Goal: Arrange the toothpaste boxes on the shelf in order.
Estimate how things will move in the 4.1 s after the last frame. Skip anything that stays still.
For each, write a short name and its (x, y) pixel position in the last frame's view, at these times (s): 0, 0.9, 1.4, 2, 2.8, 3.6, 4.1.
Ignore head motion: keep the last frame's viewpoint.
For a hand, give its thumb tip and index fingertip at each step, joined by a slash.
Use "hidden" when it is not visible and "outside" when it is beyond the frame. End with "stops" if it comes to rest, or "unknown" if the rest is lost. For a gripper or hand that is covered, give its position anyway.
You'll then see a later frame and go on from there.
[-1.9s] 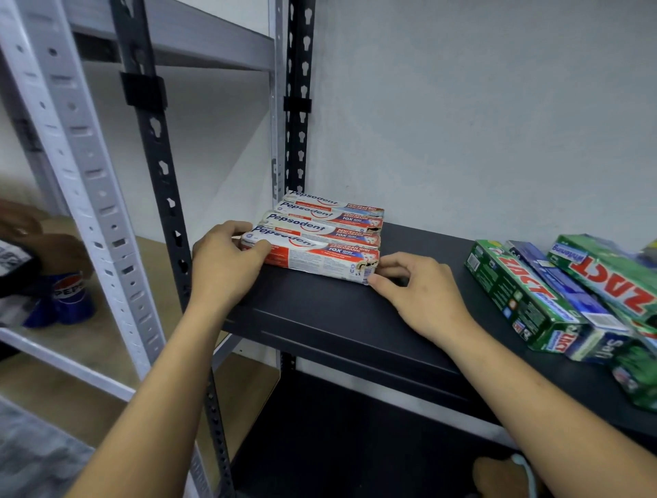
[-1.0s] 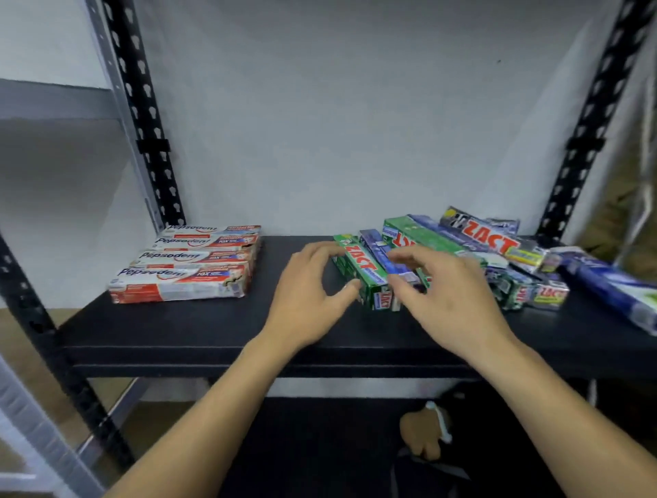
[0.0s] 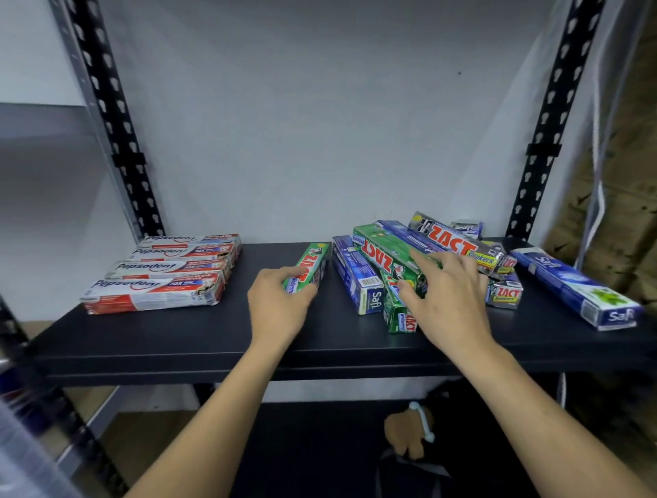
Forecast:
green Zact toothpaste box: (309, 270) (278, 303) (282, 270) (282, 248) (282, 242) stops
left hand: (312, 283)/(305, 267) (265, 321)/(261, 291) (206, 277)/(196, 265) stops
right hand: (403, 279)/(417, 247) (286, 306)/(277, 277) (279, 274)/(276, 252) (277, 252)/(274, 234) (278, 244)/(276, 228) (279, 246)/(277, 230) (277, 260)/(280, 237)

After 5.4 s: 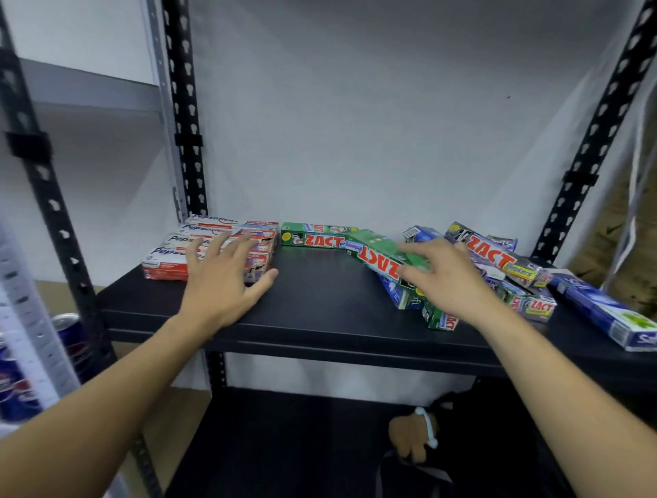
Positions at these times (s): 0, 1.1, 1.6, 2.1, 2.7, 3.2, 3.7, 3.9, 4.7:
green Zact toothpaste box: (385, 257) (322, 298) (314, 287) (328, 268) (324, 251) (321, 247) stops
left hand: (273, 268)/(255, 245) (303, 284)/(297, 272) (286, 262)/(278, 252) (256, 257)/(249, 247) (260, 259)/(248, 248) stops
right hand: (400, 266)/(394, 246) (344, 294)/(336, 271) (328, 292)/(331, 257) (331, 271)/(328, 247) (324, 255)/(320, 237) (320, 250)/(316, 233) (323, 249)/(317, 232) (327, 249)/(319, 232) (325, 248)/(322, 234)

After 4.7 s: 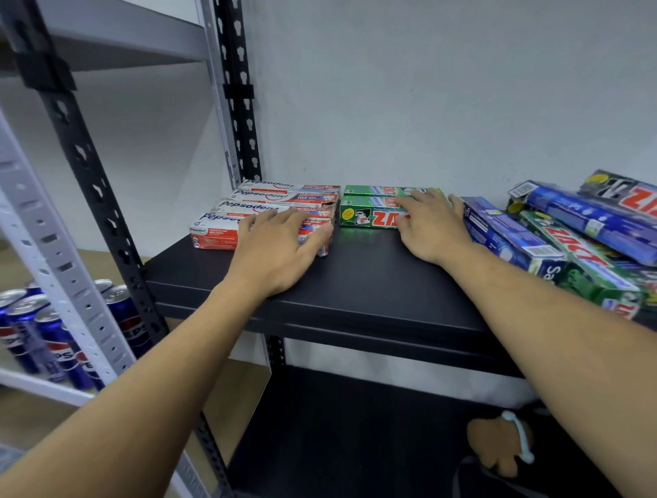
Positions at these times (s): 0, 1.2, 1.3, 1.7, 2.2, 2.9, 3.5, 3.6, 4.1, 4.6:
green Zact toothpaste box: (577, 261) (593, 260) (587, 262) outside outside (455, 266) (432, 268) (434, 269) (427, 270) (400, 237)
blue Safi toothpaste box: (510, 238) (522, 236) (522, 235) (537, 249) (582, 264) stops
left hand: (325, 226)/(308, 215) (576, 255)/(538, 233) (579, 265)/(540, 238) (597, 284)/(559, 261) (612, 284)/(528, 217) (439, 265)/(421, 247) (486, 293)/(437, 250) (487, 308)/(442, 252) (399, 284)/(416, 248) (339, 229)/(320, 208)
right hand: (402, 213)/(397, 197) (618, 308)/outside (617, 309)/outside outside outside (512, 289)/(516, 268) (501, 317)/(465, 282) (491, 315)/(464, 281) (470, 282)/(454, 240) (434, 247)/(424, 216)

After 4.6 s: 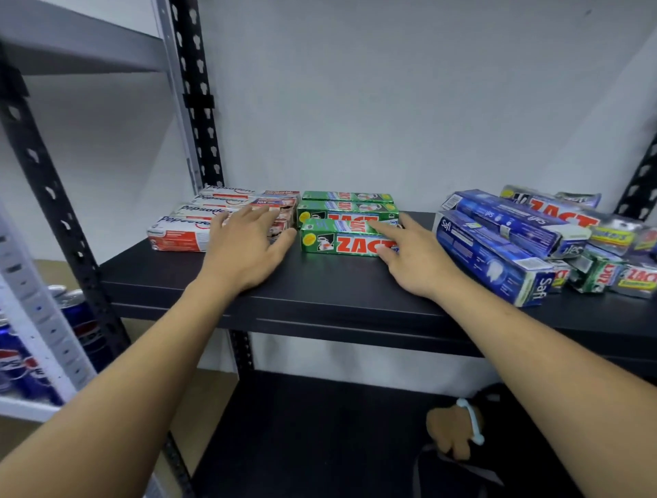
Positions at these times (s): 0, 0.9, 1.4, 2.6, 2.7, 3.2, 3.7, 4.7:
gray Zact Smokers toothpaste box: (570, 215) (570, 215) (570, 215) (570, 215) (570, 215) (570, 215) (570, 215) (583, 215)
left hand: (291, 229)/(276, 211) (291, 231)/(294, 224) (297, 235)/(298, 222) (303, 237)/(300, 219) (302, 236)/(300, 220) (298, 232)/(301, 218) (303, 236)/(300, 216) (544, 250)/(508, 228)
right hand: (378, 245)/(369, 217) (360, 236)/(359, 208) (375, 236)/(389, 222) (381, 231)/(393, 217) (380, 232)/(393, 218) (383, 232)/(397, 215) (384, 245)/(393, 218) (638, 231)/(655, 202)

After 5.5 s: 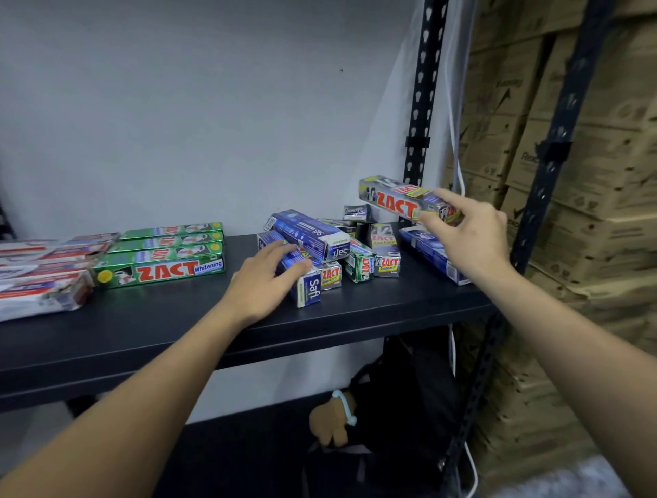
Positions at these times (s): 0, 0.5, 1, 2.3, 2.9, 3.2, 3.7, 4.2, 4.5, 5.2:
green Zact toothpaste box: (357, 260) (357, 260) hidden (322, 222) (198, 287) (152, 315) (136, 317) (181, 314) (179, 310) (153, 283)
gray Zact Smokers toothpaste box: (407, 201) (414, 236) (399, 242) stops
left hand: (307, 261)/(299, 244) (308, 259)/(298, 244) (299, 260)/(285, 236) (276, 238)/(268, 232) (175, 289)/(187, 271) (161, 335)/(156, 302) (171, 343)/(132, 310) (189, 329)/(176, 307) (136, 312)/(107, 286) (74, 289)/(78, 255)
right hand: (425, 208)/(437, 187) (405, 252)/(423, 245) (331, 239)/(328, 240) (348, 211)/(354, 193) (178, 314)/(201, 255) (192, 311)/(172, 308) (181, 308)/(165, 298) (176, 331)/(195, 301) (220, 314)/(202, 294) (192, 282)/(205, 257)

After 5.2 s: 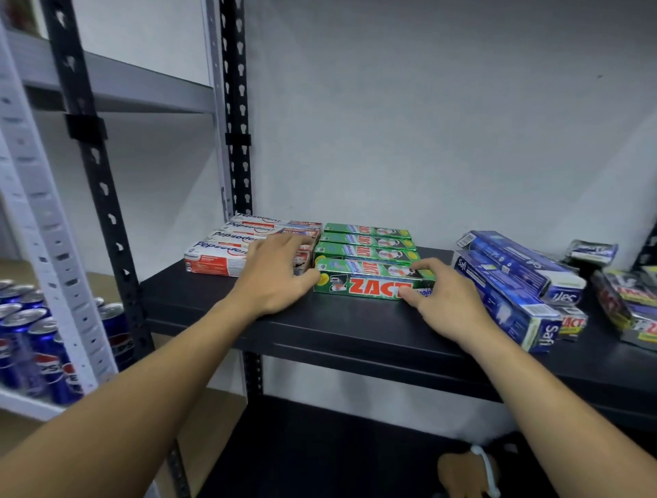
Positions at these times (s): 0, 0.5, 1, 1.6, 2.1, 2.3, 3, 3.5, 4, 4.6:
blue Safi toothpaste box: (520, 264) (520, 264) (520, 264) (520, 264) (520, 264) (520, 264) (520, 264) (514, 259) (590, 292) (612, 323)
left hand: (317, 268)/(312, 239) (321, 274)/(316, 256) (319, 270)/(314, 257) (311, 277)/(310, 253) (315, 271)/(314, 253) (315, 271)/(315, 255) (370, 288)/(366, 254) (557, 332)/(504, 270) (540, 330)/(512, 280) (547, 332)/(510, 287)
right hand: (400, 287)/(412, 264) (404, 287)/(428, 267) (405, 289)/(422, 270) (404, 287)/(423, 265) (404, 289)/(413, 269) (405, 288)/(414, 268) (447, 277)/(441, 249) (532, 285)/(543, 254) (627, 318)/(645, 288) (641, 340)/(651, 320)

